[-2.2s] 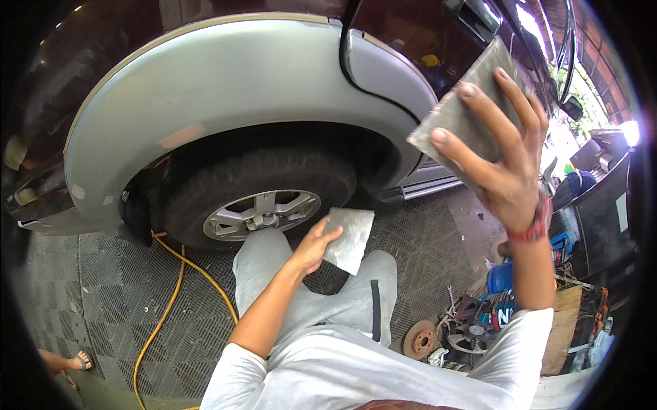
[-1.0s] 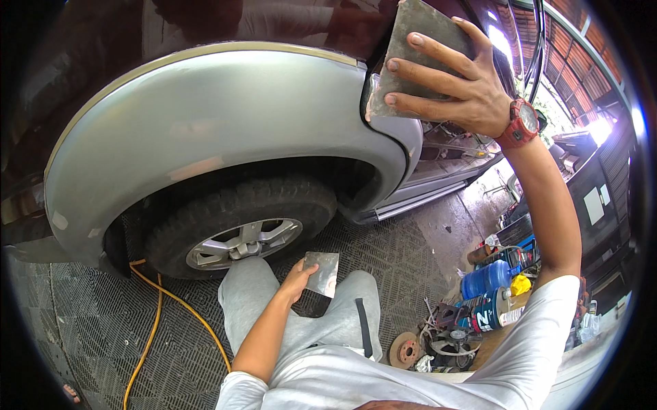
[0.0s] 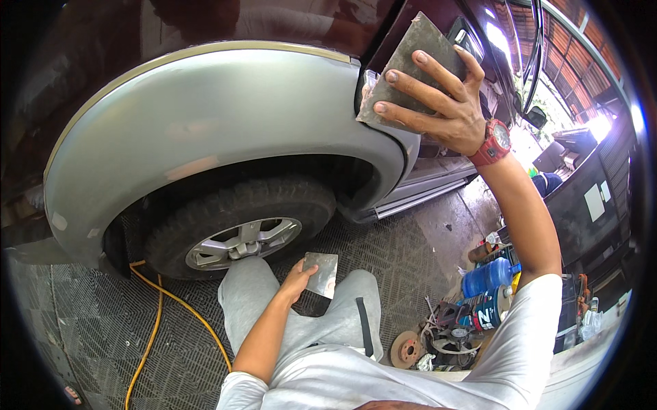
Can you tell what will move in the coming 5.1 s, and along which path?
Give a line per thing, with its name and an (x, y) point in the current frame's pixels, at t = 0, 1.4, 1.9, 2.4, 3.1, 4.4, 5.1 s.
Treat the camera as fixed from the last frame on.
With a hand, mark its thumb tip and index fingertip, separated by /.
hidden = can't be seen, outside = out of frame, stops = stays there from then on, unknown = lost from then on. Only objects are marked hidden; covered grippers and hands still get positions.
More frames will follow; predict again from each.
dark metal putty spreader: (413, 74) (425, 82) (412, 94) (417, 113) (408, 110) (416, 130) (363, 266)
shiny metal putty spreader: (320, 274) (321, 278) (319, 278) (319, 278) (319, 279) (319, 278) (301, 247)
left hand: (317, 266)/(318, 258) (319, 268)/(317, 261) (317, 269)/(311, 262) (317, 269)/(314, 263) (319, 270)/(314, 264) (315, 268)/(308, 260) (293, 247)/(284, 237)
right hand: (401, 114)/(380, 114) (405, 111)/(395, 106) (407, 122)/(380, 91) (390, 137)/(386, 111) (388, 134)/(372, 121) (393, 152)/(391, 139) (366, 290)/(341, 286)

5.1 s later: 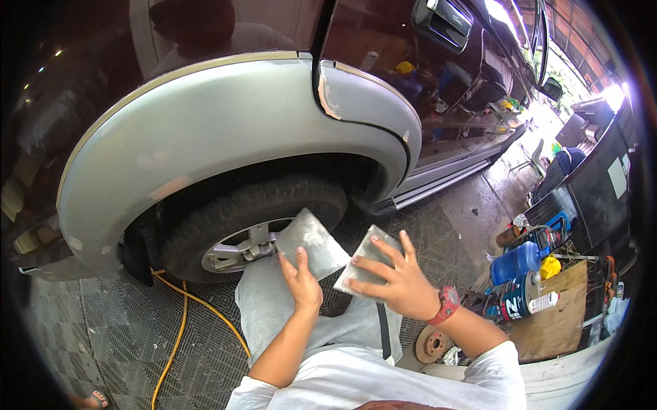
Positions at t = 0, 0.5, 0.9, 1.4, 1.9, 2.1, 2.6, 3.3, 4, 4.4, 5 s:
dark metal putty spreader: (372, 263) (453, 153) (418, 72) (395, 64) (368, 77) (331, 94) (315, 88) (371, 274) (368, 270) (447, 221) (436, 126)
shiny metal putty spreader: (311, 246) (352, 265) (354, 268) (358, 268) (358, 269) (358, 270) (359, 272) (341, 258) (338, 247) (346, 269) (345, 270)
left hand: (302, 247)/(295, 237) (347, 255)/(351, 247) (350, 260)/(353, 254) stops
right hand: (376, 288)/(348, 285) (459, 183)/(474, 140) (440, 48)/outside (408, 25)/outside (398, 50)/(331, 2) (373, 91)/(296, 42) (403, 146)/(311, 93) (381, 301)/(371, 280) (374, 294)/(361, 271) (490, 223)/(458, 199) (404, 157)/(387, 144)

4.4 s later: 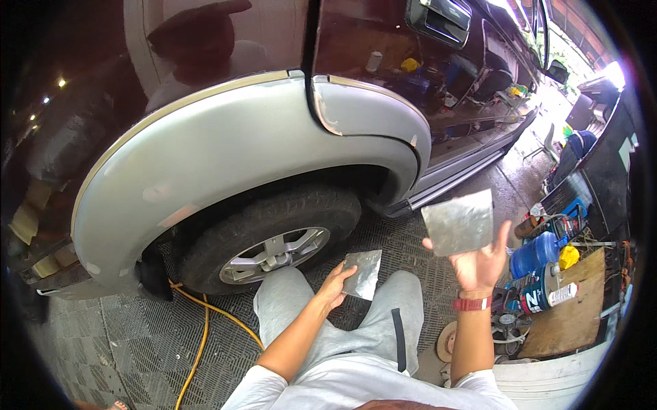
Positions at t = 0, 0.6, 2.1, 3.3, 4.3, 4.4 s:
dark metal putty spreader: (459, 222) (439, 129) (386, 267) (396, 259) (392, 186) (392, 186)
shiny metal putty spreader: (361, 274) (361, 275) (345, 283) (292, 285) (288, 293) (288, 293)
left hand: (356, 267)/(360, 259) (357, 269)/(360, 262) (339, 272)/(329, 260) (287, 277)/(278, 267) (284, 288)/(283, 280) (284, 288)/(283, 280)
right hand: (503, 222)/(469, 199) (409, 164)/(390, 153) (382, 290)/(372, 271) (404, 262)/(395, 246) (369, 192)/(385, 174) (368, 192)/(383, 175)

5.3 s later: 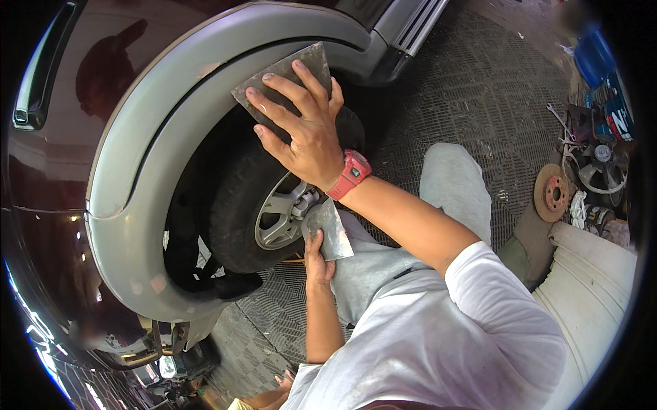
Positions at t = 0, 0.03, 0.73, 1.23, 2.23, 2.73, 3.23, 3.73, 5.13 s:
dark metal putty spreader: (284, 92) (284, 91) (355, 146) (401, 204) (398, 161) (415, 154) (386, 193) (396, 171) (328, 22)
shiny metal putty spreader: (327, 231) (327, 231) (327, 231) (320, 213) (323, 182) (314, 198) (336, 188) (343, 185) (332, 221)
left hand: (318, 230)/(320, 220) (318, 230)/(320, 220) (318, 229)/(317, 217) (317, 209)/(318, 193) (308, 184)/(297, 173) (299, 198)/(295, 186) (322, 188)/(319, 179) (333, 187)/(315, 177) (327, 218)/(331, 209)
right hand: (261, 132)/(248, 103) (261, 131)/(248, 103) (359, 167)/(355, 139) (406, 200)/(393, 180) (408, 182)/(376, 172) (417, 161)/(407, 135) (394, 207)/(379, 176) (396, 201)/(372, 191) (360, 37)/(322, 16)

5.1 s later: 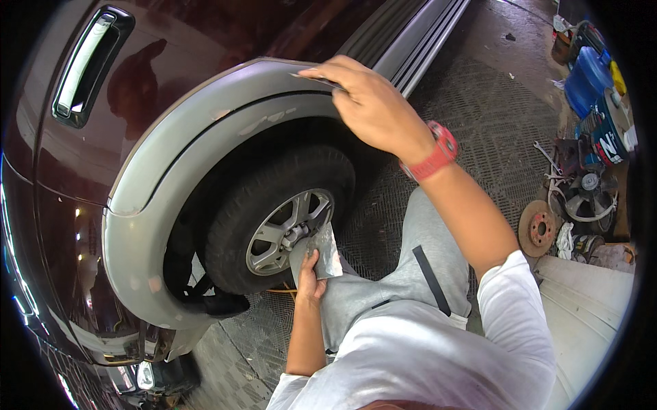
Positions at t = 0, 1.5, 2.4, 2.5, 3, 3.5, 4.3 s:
dark metal putty spreader: (318, 81) (290, 84) (313, 70) (308, 75) (310, 73) (372, 212) (363, 239)
shiny metal putty spreader: (318, 253) (323, 251) (325, 250) (325, 250) (325, 250) (327, 237) (301, 228)
left hand: (314, 250)/(319, 243) (320, 247)/(324, 239) (320, 248)/(323, 240) (320, 248)/(323, 240) (320, 247)/(323, 240) (313, 239)/(311, 230) (291, 230)/(287, 220)
right hand: (343, 94)/(314, 75) (311, 92)/(287, 76) (331, 83)/(307, 66) (331, 84)/(305, 68) (330, 83)/(305, 68) (377, 221)/(360, 201) (377, 259)/(345, 259)

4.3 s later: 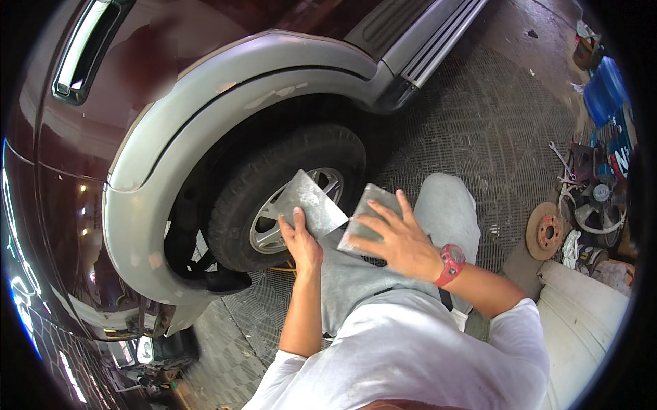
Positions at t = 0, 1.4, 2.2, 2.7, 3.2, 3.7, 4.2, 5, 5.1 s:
dark metal putty spreader: (371, 222) (387, 171) (280, 143) (198, 212) (250, 209) (423, 200) (486, 167) (549, 203) (549, 208)
shiny metal putty spreader: (308, 206) (317, 250) (320, 247) (324, 258) (322, 258) (323, 240) (381, 163) (528, 148) (523, 158)
left hand: (297, 207)/(294, 197) (307, 248)/(308, 238) (310, 245)/(312, 236) (311, 246)/(312, 235) (309, 246)/(309, 238) (314, 236)/(313, 226) (371, 154)/(365, 139) (522, 132)/(523, 137) (516, 143)/(515, 150)
right hand: (383, 244)/(350, 242) (409, 153)/(387, 144) (284, 137)/(321, 108) (221, 207)/(256, 127) (260, 216)/(255, 165) (444, 193)/(422, 187) (512, 168)/(488, 153) (568, 208)/(558, 192) (570, 215)/(558, 200)

